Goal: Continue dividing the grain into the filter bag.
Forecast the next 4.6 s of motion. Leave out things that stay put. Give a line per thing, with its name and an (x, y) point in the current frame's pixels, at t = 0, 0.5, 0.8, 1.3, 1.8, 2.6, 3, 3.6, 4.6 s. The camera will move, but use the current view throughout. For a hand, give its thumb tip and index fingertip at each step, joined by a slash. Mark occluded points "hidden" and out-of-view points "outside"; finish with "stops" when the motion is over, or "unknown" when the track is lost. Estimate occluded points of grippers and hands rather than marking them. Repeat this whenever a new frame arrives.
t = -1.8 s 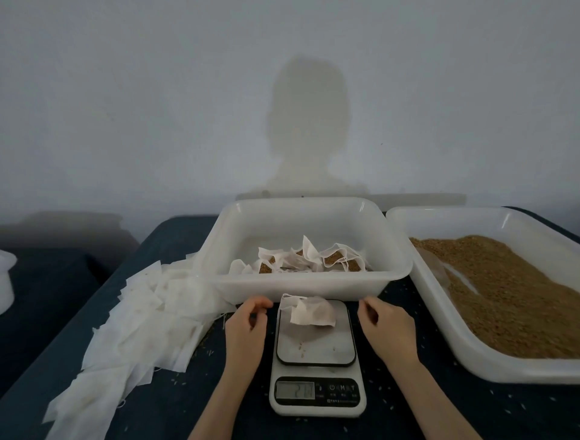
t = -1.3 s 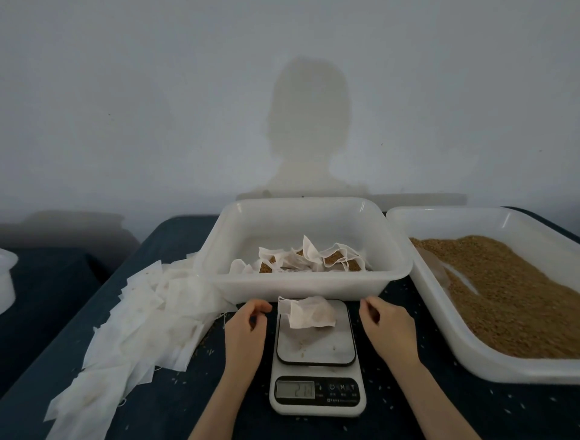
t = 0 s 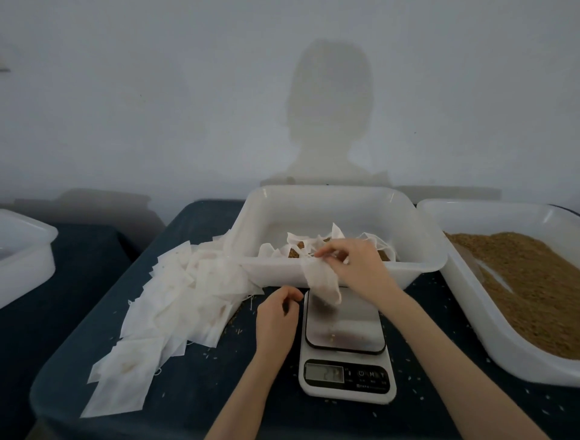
white filter bag: (322, 279) (305, 250) (316, 253) (323, 254) stops
white filter bag: hidden hidden hidden hidden (226, 307) (272, 290) (304, 283) (327, 283) (369, 281)
left hand: (290, 303)/(305, 300) (291, 304)/(306, 301) (291, 303)/(305, 298) (243, 299)/(241, 299) (208, 310)/(216, 317) (269, 285)/(272, 282) (297, 272)/(293, 271) (335, 274)/(334, 253) (380, 294)/(376, 277)
right hand: (324, 256)/(313, 256) (306, 234)/(294, 238) (317, 242)/(303, 250) (268, 277)/(257, 288) (245, 312)/(241, 320) (281, 292)/(274, 300) (314, 284)/(302, 283) (332, 284)/(326, 280) (427, 249)/(424, 253)

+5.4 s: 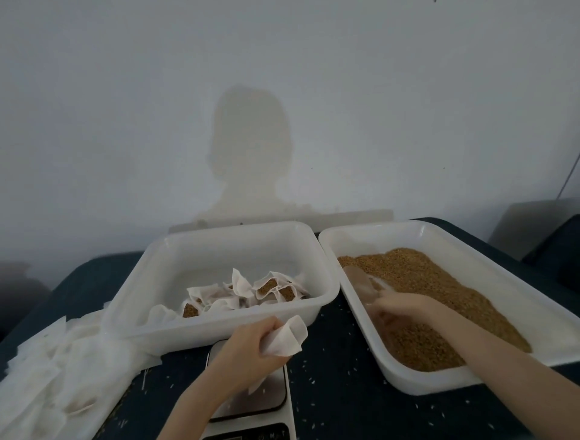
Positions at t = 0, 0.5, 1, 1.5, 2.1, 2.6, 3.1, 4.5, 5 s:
white filter bag: (283, 341) (277, 343) (282, 343) (283, 345) (272, 340) (259, 338) (264, 338) (268, 326) (309, 322)
clear plastic scoop: (368, 289) (415, 289) (414, 325) (417, 319) (356, 290) (325, 311) (314, 319) (300, 292) (400, 291)
left hand: (294, 352)/(287, 344) (287, 358)/(283, 344) (292, 356)/(286, 349) (293, 357)/(290, 352) (283, 353)/(278, 341) (275, 352)/(265, 334) (279, 352)/(271, 303) (284, 332)/(265, 299) (327, 327)/(316, 317)
right hand: (363, 318)/(361, 305) (428, 291)/(419, 282) (453, 322)/(406, 320) (458, 326)/(404, 316) (395, 302)/(355, 289) (369, 302)/(329, 305) (353, 305)/(318, 308) (324, 265)/(296, 267) (430, 292)/(400, 284)

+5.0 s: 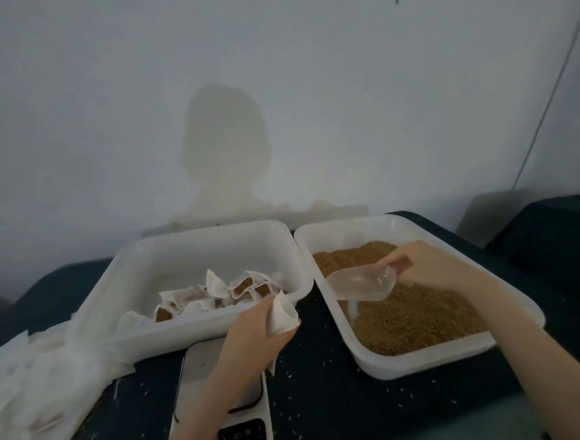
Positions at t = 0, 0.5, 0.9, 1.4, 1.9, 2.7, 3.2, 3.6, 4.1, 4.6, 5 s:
white filter bag: (282, 318) (292, 324) (289, 326) (284, 326) (263, 326) (259, 328) (249, 323) (247, 321) (245, 319) (246, 318) (251, 316)
clear plastic scoop: (370, 282) (404, 309) (391, 326) (376, 294) (312, 302) (295, 302) (268, 293) (263, 289) (266, 283) (284, 290) (324, 277)
left hand: (300, 322)/(289, 312) (312, 328)/(298, 322) (308, 332)/(294, 330) (302, 331)/(290, 325) (284, 337)/(274, 316) (281, 334)/(262, 316) (273, 326)/(251, 313) (271, 323)/(248, 308) (266, 321)/(247, 323) (265, 318)/(254, 298) (267, 313)/(259, 306)
right hand: (396, 282)/(368, 275) (425, 291)/(405, 302) (424, 313)/(395, 320) (417, 300)/(379, 289) (342, 290)/(313, 287) (312, 275)/(294, 283) (287, 259)/(280, 273) (281, 256)/(279, 271) (288, 254)/(274, 263) (312, 266)/(286, 267) (351, 281)/(326, 275)

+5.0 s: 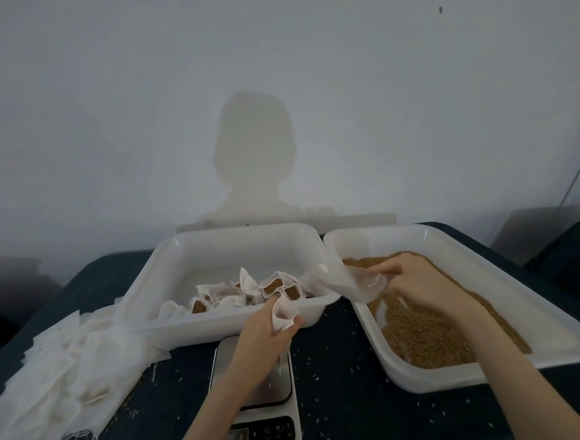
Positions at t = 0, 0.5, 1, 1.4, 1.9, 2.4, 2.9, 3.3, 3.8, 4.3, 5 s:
white filter bag: (284, 316) (282, 330) (259, 353) (245, 357) (245, 357) (245, 357) (245, 357) (229, 353) (219, 293) stops
clear plastic scoop: (358, 283) (406, 309) (400, 311) (394, 314) stops
left hand: (300, 314)/(292, 307) (294, 324)/(290, 326) (254, 342)/(259, 339) (209, 349)/(216, 343) (178, 354)/(190, 355) (180, 354)/(191, 356) (215, 359)/(216, 351) (222, 332)/(223, 335) (200, 289)/(200, 295) (127, 332)/(132, 341) (113, 403)/(113, 392)
right hand: (385, 289)/(360, 281) (438, 331)/(431, 321) (333, 283)/(344, 301) (301, 337)/(314, 359) (304, 343)/(313, 363) (305, 343)/(314, 363) (298, 342)/(307, 361) (204, 369)/(219, 347) (221, 289)/(223, 281) (214, 326)/(209, 322) (169, 377)/(162, 373)

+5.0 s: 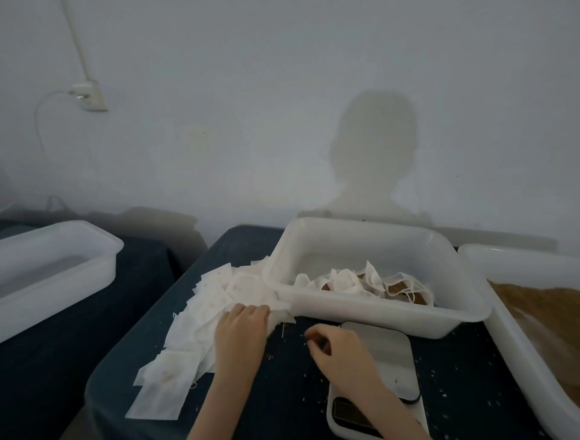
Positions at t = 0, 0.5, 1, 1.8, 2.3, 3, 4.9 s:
white filter bag: (270, 318) (291, 323) (321, 324) (349, 357) (382, 359) (396, 336) hidden
left hand: (259, 343)/(263, 334) (276, 301)/(281, 303) (294, 310)/(299, 317) (367, 311)/(351, 329) (379, 328)/(379, 301) (430, 370)/(419, 304) unknown
right hand: (306, 338)/(299, 333) (305, 310)/(298, 313) (342, 313)/(339, 316) (348, 328)/(344, 334) (388, 342)/(375, 332) (389, 340)/(399, 343) unknown

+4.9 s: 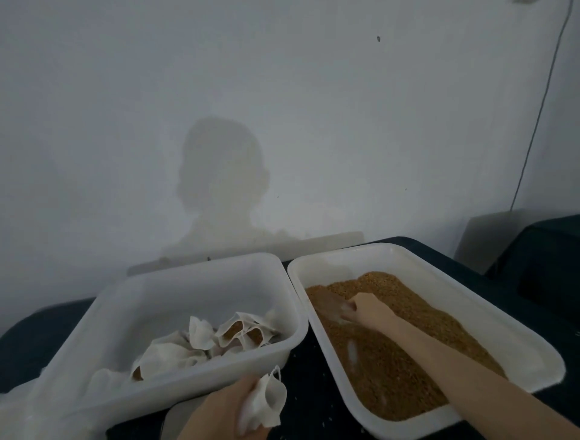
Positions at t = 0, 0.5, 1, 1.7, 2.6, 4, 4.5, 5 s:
white filter bag: hidden hidden (244, 397) (196, 394) (202, 402) (206, 380) (211, 389) (211, 414)
clear plastic scoop: hidden hidden (334, 292) (275, 355) (249, 385) (220, 332) (287, 318) (365, 343)

